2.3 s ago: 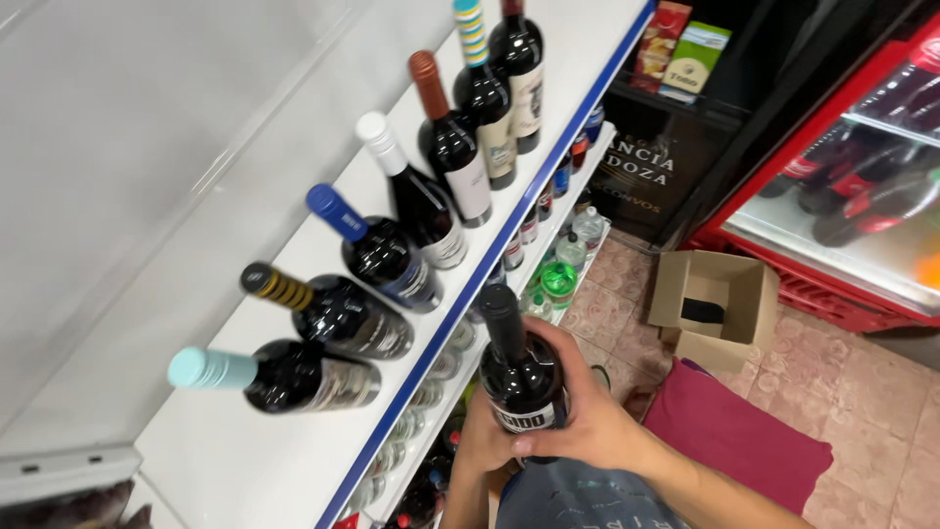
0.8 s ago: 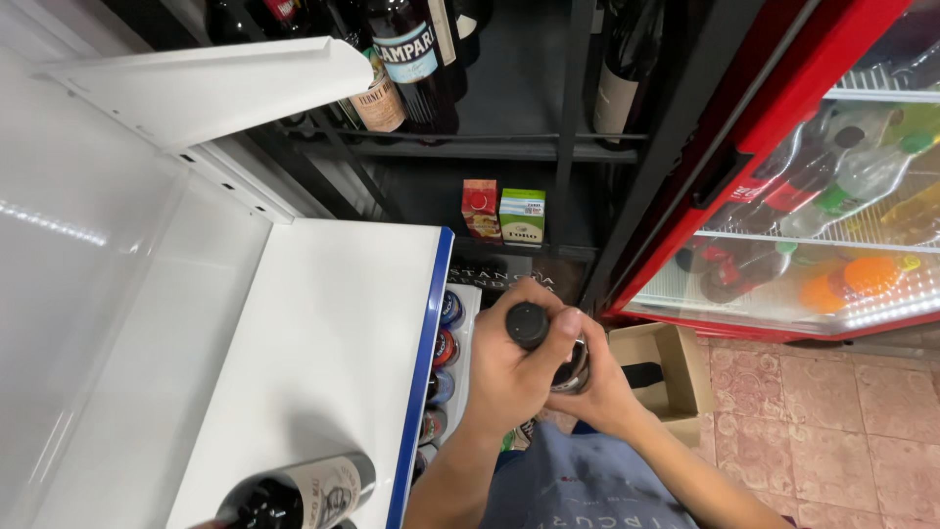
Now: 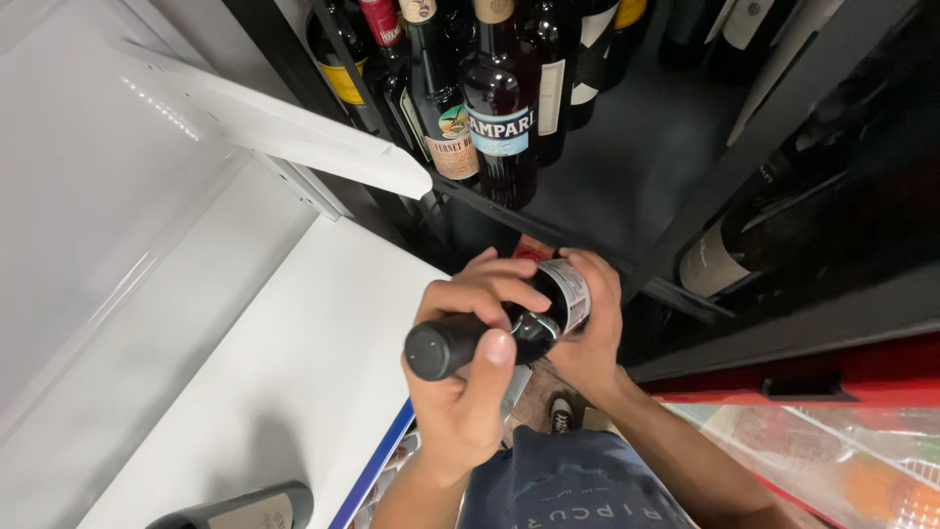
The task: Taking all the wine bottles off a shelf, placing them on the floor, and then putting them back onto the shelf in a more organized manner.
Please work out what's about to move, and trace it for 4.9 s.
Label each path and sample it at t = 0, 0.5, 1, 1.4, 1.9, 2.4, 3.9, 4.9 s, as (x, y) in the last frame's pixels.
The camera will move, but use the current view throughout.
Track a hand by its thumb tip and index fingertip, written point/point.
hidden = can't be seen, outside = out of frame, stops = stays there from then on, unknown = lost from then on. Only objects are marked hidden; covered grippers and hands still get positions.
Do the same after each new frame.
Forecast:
black-capped wine bottle with bold lettered label: (514, 320) (515, 245) (642, 111) (711, 78) (697, 102) (702, 106) hidden hidden
left hand: (504, 336)/(503, 332) (480, 219)/(488, 271) (636, 55)/(619, 120) (722, 7)/(729, 42) (727, 28)/(713, 21) (734, 43)/(706, 52) (726, 91)/(718, 105) (749, 93)/(741, 71)
right hand: (531, 317)/(575, 269) (557, 302)/(598, 225) (778, 343)/(739, 348) (790, 330)/(731, 365) (794, 333)/(733, 369) (801, 331)/(736, 372) (801, 342)/(740, 368) (756, 371)/(708, 391)

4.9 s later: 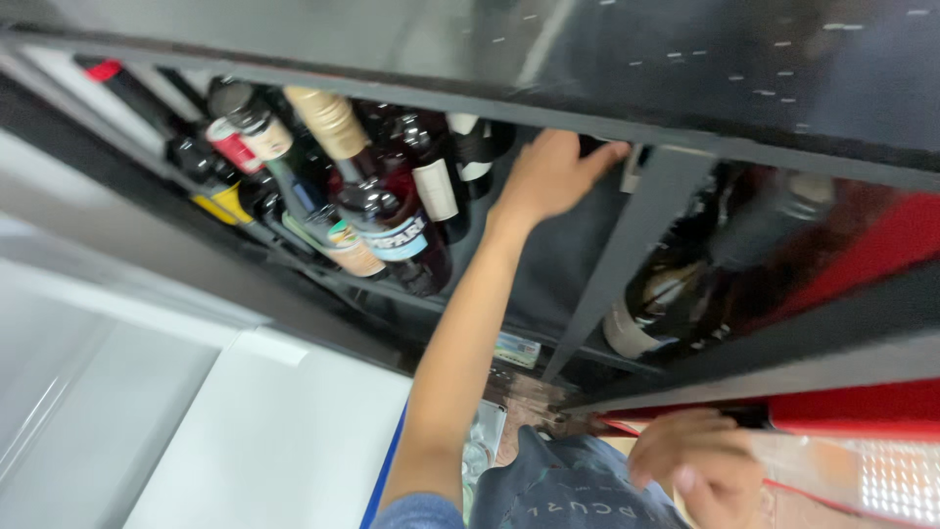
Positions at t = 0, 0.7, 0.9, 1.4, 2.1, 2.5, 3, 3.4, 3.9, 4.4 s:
left hand: (618, 161)/(609, 137) (454, 472)/(464, 457) (447, 503)/(455, 487) outside outside outside outside unknown
right hand: (677, 470)/(644, 481) (478, 475)/(499, 508) (454, 488)/(480, 518) outside outside outside outside outside outside outside

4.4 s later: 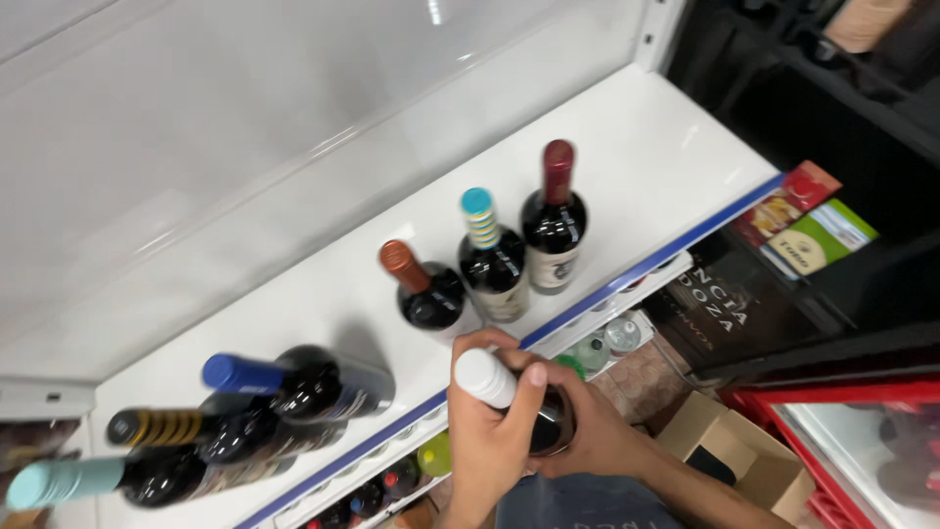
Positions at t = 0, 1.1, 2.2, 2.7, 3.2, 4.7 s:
white-capped wine bottle: (532, 411) outside outside outside outside outside
left hand: (536, 369)/(523, 364) outside outside outside outside outside
right hand: (525, 466)/(526, 364) (840, 358)/(913, 311) outside outside outside outside

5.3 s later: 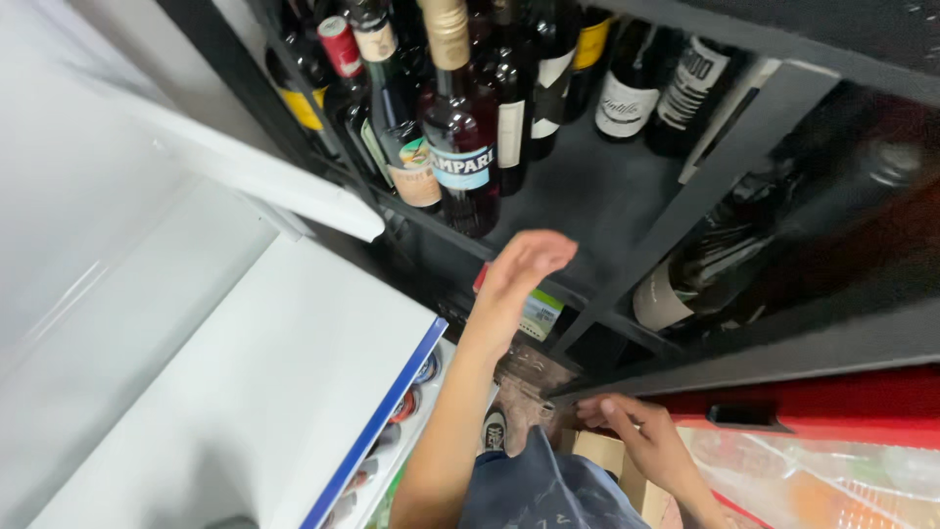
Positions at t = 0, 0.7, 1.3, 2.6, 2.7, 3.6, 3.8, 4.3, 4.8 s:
left hand: (552, 270)/(569, 255) (436, 491)/(449, 486) outside outside outside outside outside outside (445, 453)/(480, 413)
right hand: (607, 411)/(584, 422) (460, 465)/(453, 479) outside outside outside outside outside outside outside

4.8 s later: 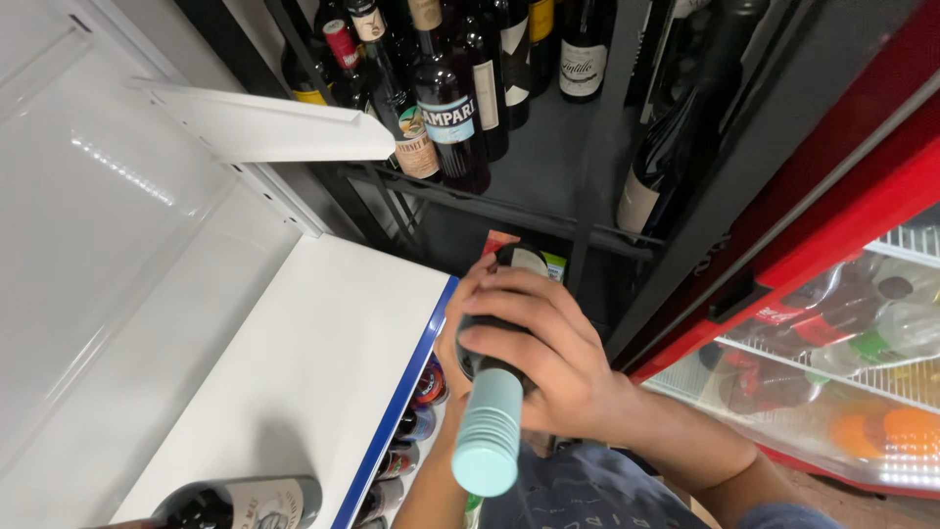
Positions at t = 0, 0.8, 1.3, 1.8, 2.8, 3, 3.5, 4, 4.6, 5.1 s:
wine bottle with pale turquoise cap: (502, 338) (557, 69) (614, 53) (623, 57) (632, 58) stops
left hand: (482, 308)/(504, 279) (595, 104)/(543, 77) (636, 83)/(596, 44) (639, 86)/(609, 45) (640, 107)/(609, 49) (604, 102)/(588, 78) (507, 351)/(518, 357) (478, 418)/(481, 413) outside outside
right hand: (456, 414)/(468, 339) (727, 208)/(696, 230) (738, 205)/(706, 223) (743, 227)/(740, 246) (755, 209)/(719, 240) (736, 224)/(694, 259) (566, 318)/(568, 354) (482, 365)/(499, 396) (428, 469)/(450, 496) outside

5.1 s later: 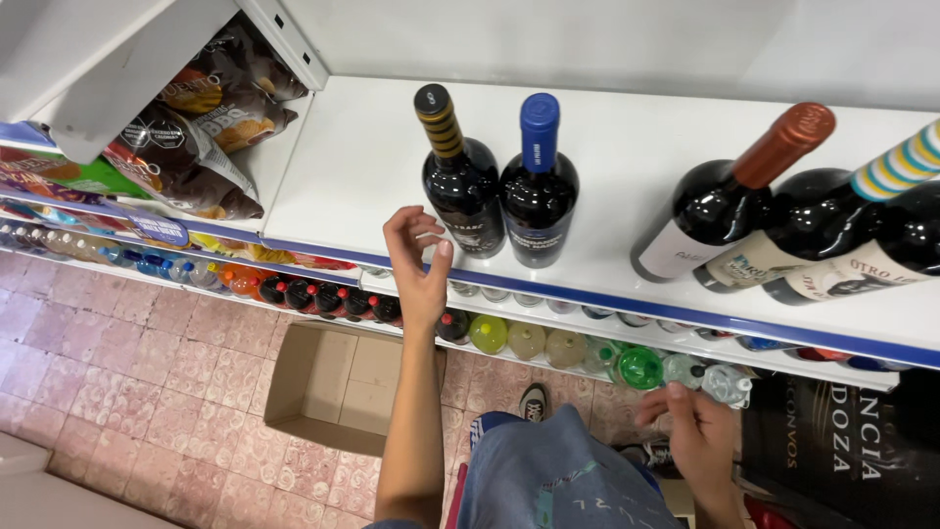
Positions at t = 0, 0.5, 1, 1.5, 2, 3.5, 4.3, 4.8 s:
wine bottle with black and gold striped neck: (461, 184) (463, 185) (408, 208) (541, 356) (661, 429) outside outside outside
left hand: (448, 252)/(423, 220) (489, 250)/(454, 165) (439, 274)/(441, 201) (501, 408)/(556, 375) (581, 447)/(631, 402) outside outside outside
right hand: (676, 394)/(645, 415) (653, 399)/(617, 421) (637, 394)/(603, 408) (576, 395)/(582, 319) (702, 395)/(676, 382) outside outside outside

